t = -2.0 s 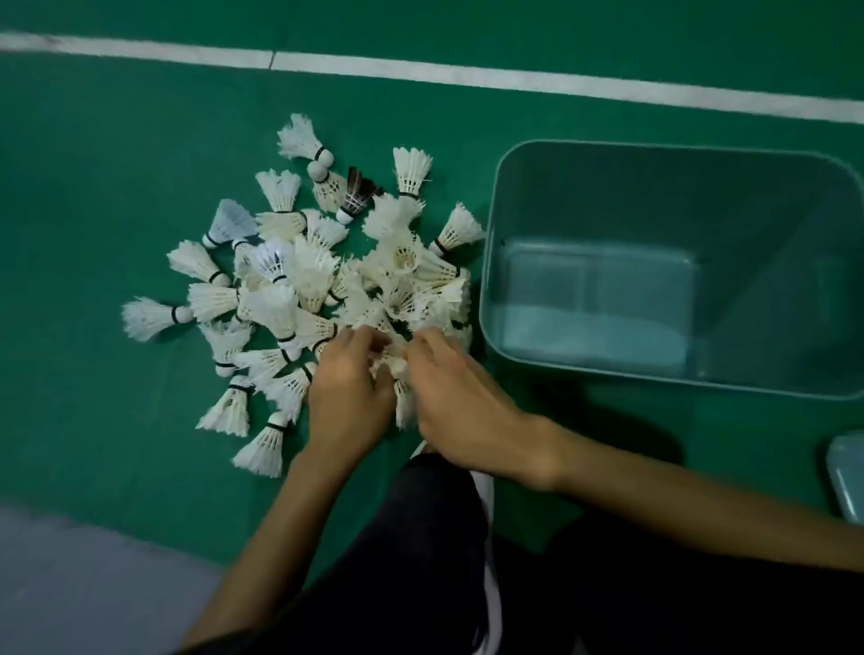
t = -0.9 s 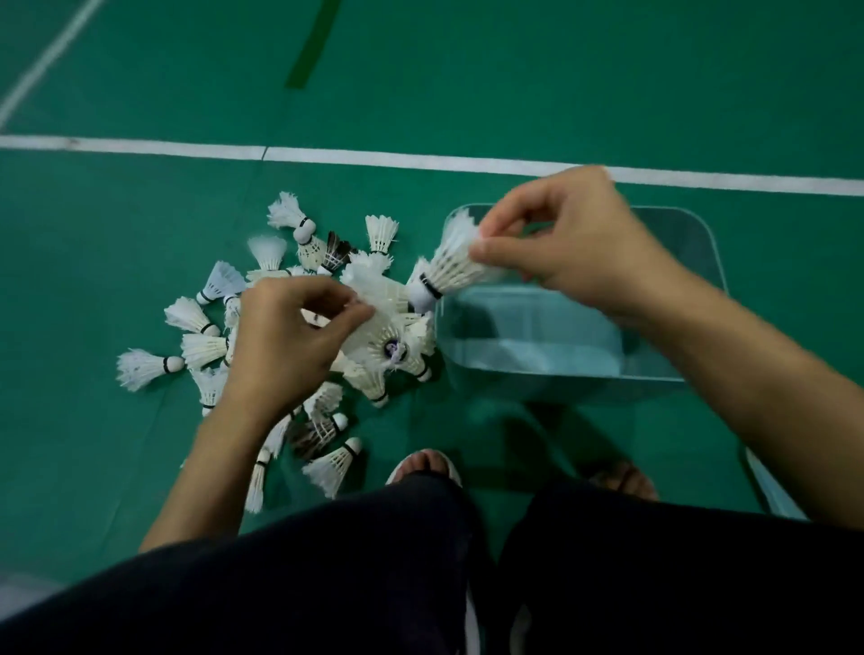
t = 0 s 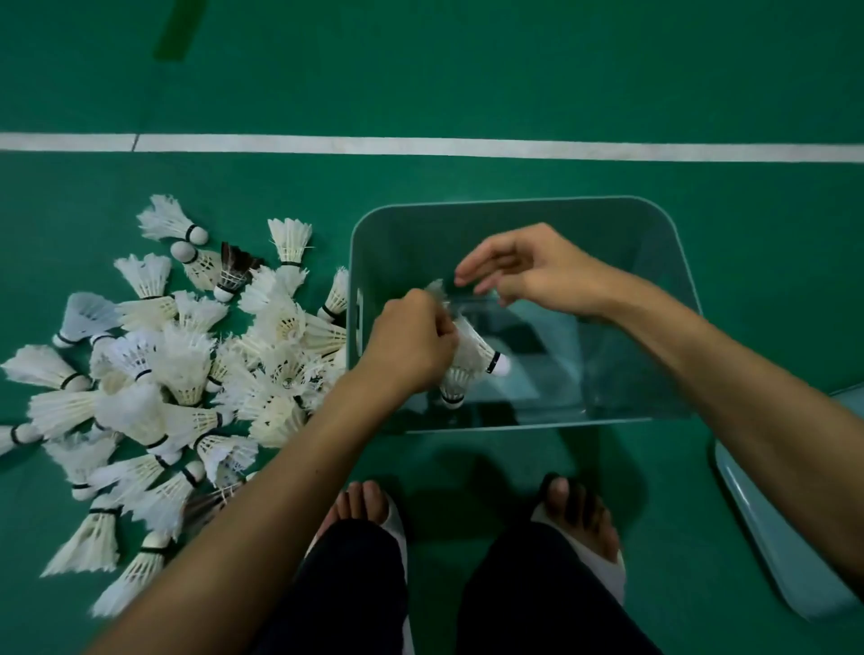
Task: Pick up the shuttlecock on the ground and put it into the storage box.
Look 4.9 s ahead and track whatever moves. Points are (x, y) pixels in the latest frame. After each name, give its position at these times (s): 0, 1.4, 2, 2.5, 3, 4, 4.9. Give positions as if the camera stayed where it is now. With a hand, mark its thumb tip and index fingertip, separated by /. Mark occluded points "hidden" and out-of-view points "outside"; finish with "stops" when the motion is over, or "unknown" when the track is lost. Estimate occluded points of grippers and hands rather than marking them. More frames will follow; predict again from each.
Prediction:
white feather shuttlecock: (479, 351) (451, 359) (478, 321) (454, 296) (457, 306) stops
white feather shuttlecock: (456, 381) (424, 298) (451, 305) (432, 311) (415, 316) stops
white feather shuttlecock: hidden hidden hidden hidden hidden (317, 405) (426, 274)
bunch of white shuttlecocks: (263, 385) (263, 385) (263, 385) (263, 385) (263, 385) (269, 404) (333, 264)
left hand: (444, 337)/(441, 352) (425, 342)/(427, 340) (450, 323)/(458, 335) (432, 329)/(431, 315) (363, 323)/(387, 308) (292, 432)/(249, 382) (349, 295)/(332, 295)
right hand: (501, 297)/(469, 286) (453, 299)/(457, 298) (500, 336)/(498, 330) (450, 302)/(467, 300) (472, 241)/(482, 258) (337, 476)/(335, 436) (462, 241)/(465, 222)

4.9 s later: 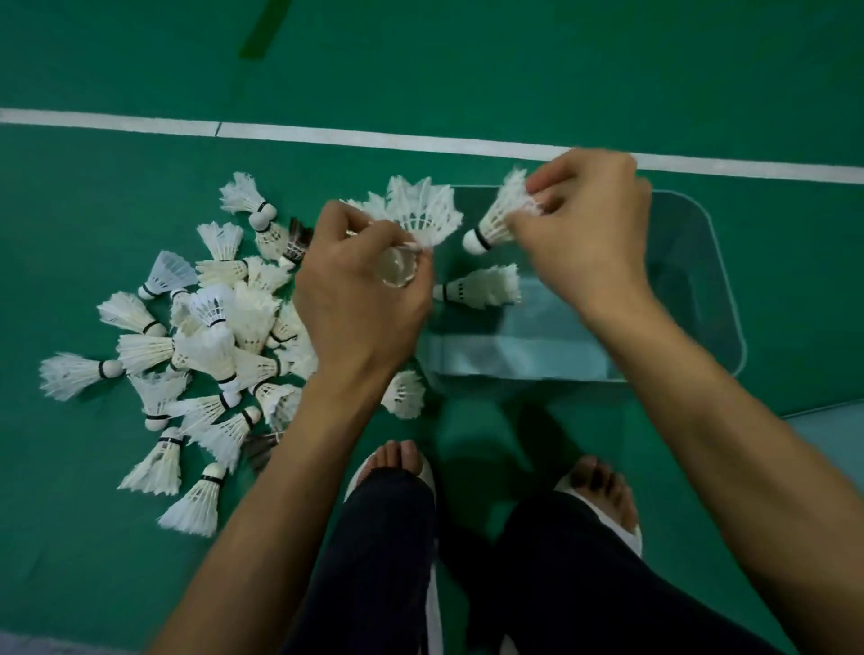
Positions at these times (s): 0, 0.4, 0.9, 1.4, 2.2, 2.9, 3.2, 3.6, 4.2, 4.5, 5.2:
white feather shuttlecock: (501, 216) (552, 282) (515, 287) stops
bunch of white shuttlecocks: (409, 220) (511, 318) (501, 326) (511, 313) (488, 340) (588, 285) (562, 287) (554, 290) stops
white feather shuttlecock: (402, 394) (402, 394) (402, 394) (402, 394) (402, 394) (402, 394) (402, 394) (402, 394) (402, 394) (374, 407) (372, 414)
bunch of white shuttlecocks: hidden hidden hidden hidden hidden hidden hidden hidden (238, 382) (284, 378) (301, 368)
left hand: (424, 244)/(408, 245) (483, 317)/(487, 307) (489, 332)/(478, 326) (537, 336)/(510, 300) (503, 339)/(513, 296) (490, 312)/(473, 268) (480, 300)/(467, 281) (480, 291)/(477, 268) (323, 336)/(328, 320) (313, 410)/(280, 397) (330, 375)/(299, 388)
right hand: (522, 206)/(525, 191) (573, 263)/(589, 265) (568, 269)/(569, 265) (538, 320)/(542, 320) (547, 264)/(542, 268) (612, 276)/(615, 282) (579, 282)/(581, 286) (586, 277)/(595, 278) (372, 349)/(367, 372) (378, 435)/(361, 399) (369, 411)/(370, 401)

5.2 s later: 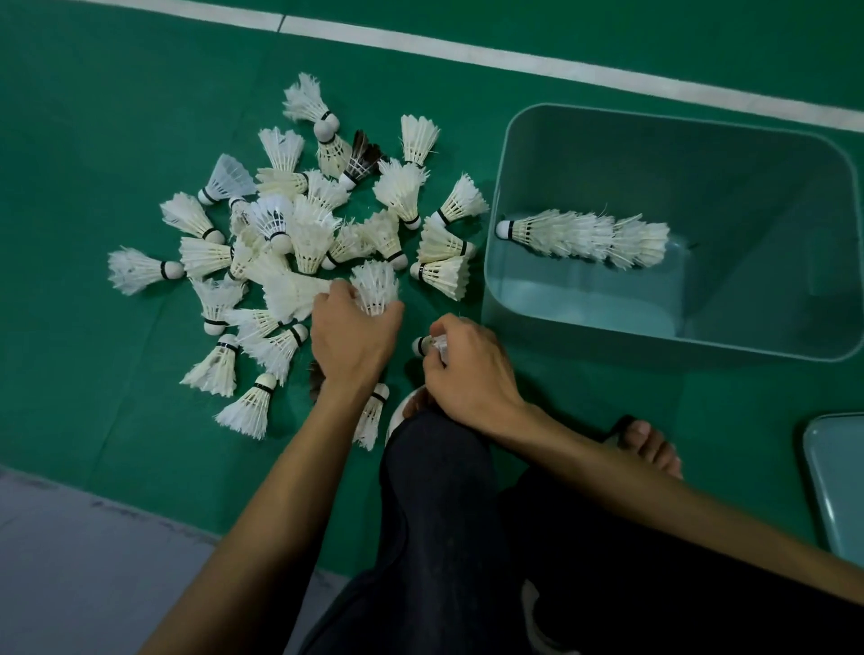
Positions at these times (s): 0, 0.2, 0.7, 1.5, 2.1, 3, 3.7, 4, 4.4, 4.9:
white feather shuttlecock: (431, 347) (424, 345) (597, 154) (660, 248) (662, 244) (665, 237) (665, 237) hidden hidden hidden
bunch of white shuttlecocks: (370, 289) (372, 295) (437, 187) (627, 231) (643, 258) (577, 292) (574, 292) (589, 289) (610, 285) (635, 280)
left hand: (395, 302)/(362, 310) (388, 306)/(359, 329) (413, 191)/(401, 228) (617, 224)/(593, 238) (635, 241)/(615, 259) (592, 278)/(580, 238) (587, 279)/(586, 242) (668, 276)/(715, 198) (647, 268)/(682, 212) (649, 269)/(682, 206)
right hand: (434, 342)/(434, 333) (422, 338)/(426, 331) (659, 118)/(654, 96) (691, 232)/(688, 233) (669, 196)/(675, 227) (717, 220)/(720, 219) (711, 234)/(708, 233) (700, 230)/(702, 226) (705, 232)/(715, 228) (696, 228)/(704, 242)

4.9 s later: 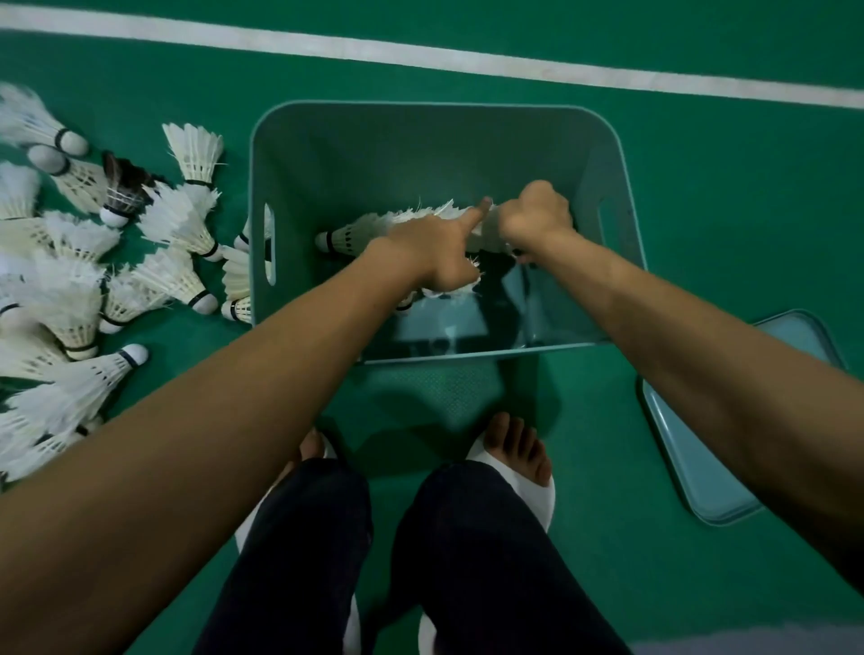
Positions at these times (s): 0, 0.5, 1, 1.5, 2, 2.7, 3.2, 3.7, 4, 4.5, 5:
bunch of white shuttlecocks: (452, 281) (393, 301) (415, 286) (346, 329) (397, 270) (395, 320) (388, 294) (343, 290) stops
white feather shuttlecock: hidden hidden hidden hidden hidden hidden hidden (200, 494) (200, 494) (191, 466) (221, 379)
black feather shuttlecock: (116, 483) (116, 483) (116, 483) (116, 483) (116, 483) (116, 483) (116, 483) (116, 483) (116, 483) (133, 463) (202, 457)
left hand: (469, 265)/(488, 191) (416, 265)/(381, 187) (370, 272)/(355, 256) (377, 281)/(369, 280) (366, 236)/(384, 218) (357, 289)/(360, 277) (357, 276)/(362, 284) (253, 185)/(286, 167) (168, 446)/(150, 423) (191, 447)/(156, 435) (211, 351)/(242, 398)
right hand: (505, 212)/(513, 226) (439, 273)/(396, 236) (429, 267)/(440, 265) (367, 261)/(381, 263) (396, 234)/(410, 269) (420, 289)/(415, 291) (399, 275)/(403, 267) (394, 187)/(401, 193) (124, 323)/(131, 346) (246, 434)/(258, 432) (210, 391)/(242, 383)

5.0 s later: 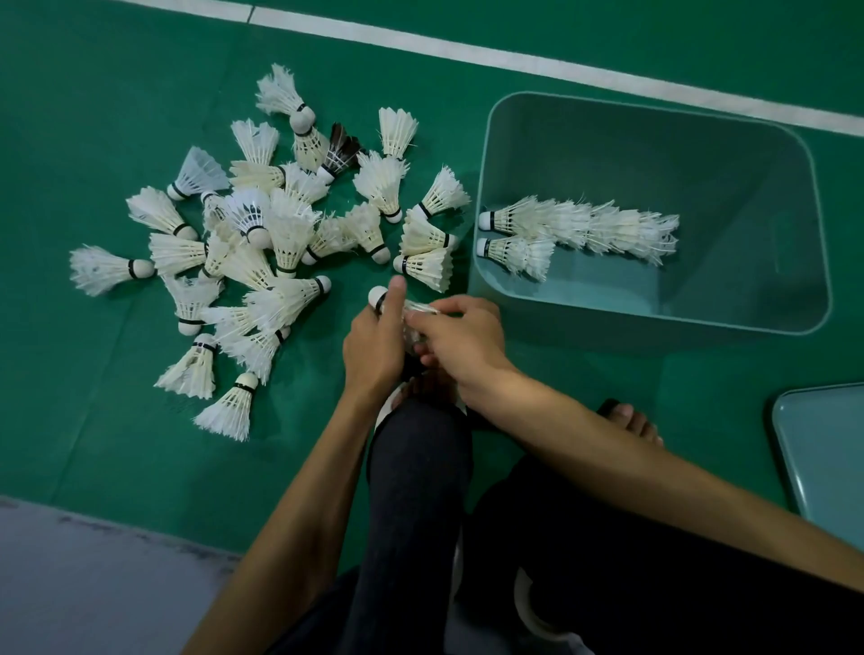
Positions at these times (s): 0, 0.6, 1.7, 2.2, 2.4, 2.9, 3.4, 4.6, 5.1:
white feather shuttlecock: (402, 311) (544, 149) (554, 265) stops
black feather shuttlecock: (412, 354) hidden hidden hidden (571, 284) (553, 250) (608, 245) (605, 263) (601, 268)
white feather shuttlecock: (425, 269) (434, 251) (576, 199) (598, 243) (603, 246) hidden hidden (577, 264) (577, 264)
left hand: (411, 282)/(410, 332) (439, 264)/(435, 233) (615, 230)/(575, 191) (634, 274)/(601, 233) (625, 273)/(601, 224) (546, 211)/(525, 209) (606, 231)/(576, 224) (541, 263)/(539, 273) (476, 151)/(482, 149)
right hand: (405, 313)/(424, 315) (568, 160)/(581, 137) (599, 211)/(599, 224) (600, 237)/(609, 240) (616, 246)/(626, 241) (595, 250)/(605, 244) (630, 207)/(632, 230) (611, 248)/(624, 243) (598, 121)/(619, 108)

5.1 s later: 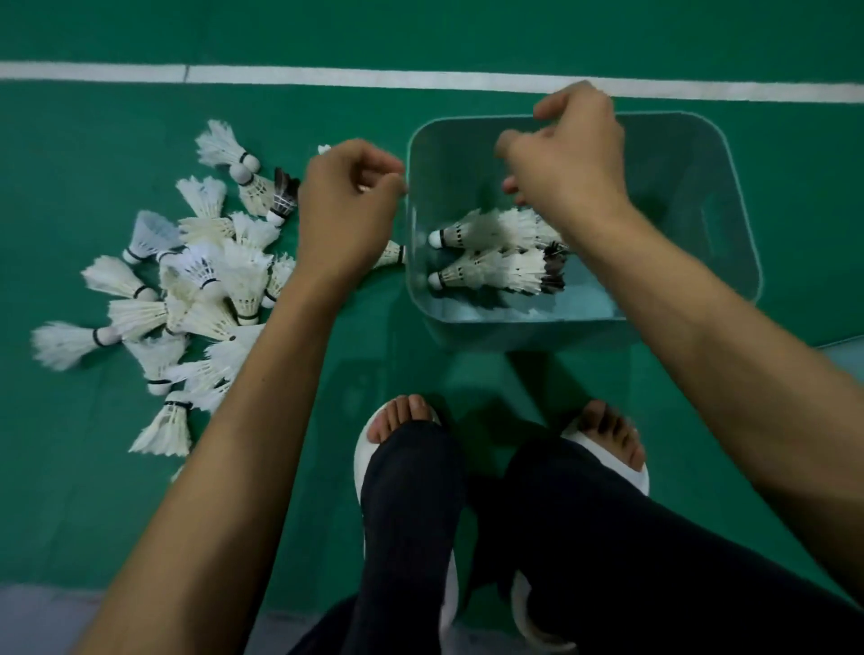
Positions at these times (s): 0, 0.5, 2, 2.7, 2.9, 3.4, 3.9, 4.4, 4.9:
white feather shuttlecock: (387, 253) (387, 253) (306, 240) (617, 269) (593, 270) (587, 265) (602, 273) (578, 273) (606, 277)
bunch of white shuttlecocks: (337, 269) (332, 268) (247, 239) (530, 211) (514, 218) (518, 231) (515, 233) (579, 209) (591, 223)
left hand: (395, 185)/(402, 182) (359, 293)/(323, 277) (288, 271)/(258, 279) (530, 252)/(504, 246) (512, 253)/(489, 249) (516, 268)/(495, 260) (509, 272)/(493, 263) (573, 253)/(573, 232) (577, 251)/(572, 229)
right hand: (503, 142)/(524, 126) (361, 356)/(362, 321) (338, 292)/(312, 264) (645, 242)/(664, 232) (611, 260)/(627, 247) (607, 254)/(612, 251) (610, 254)/(619, 252) (604, 264)/(598, 263) (600, 253)/(607, 252)

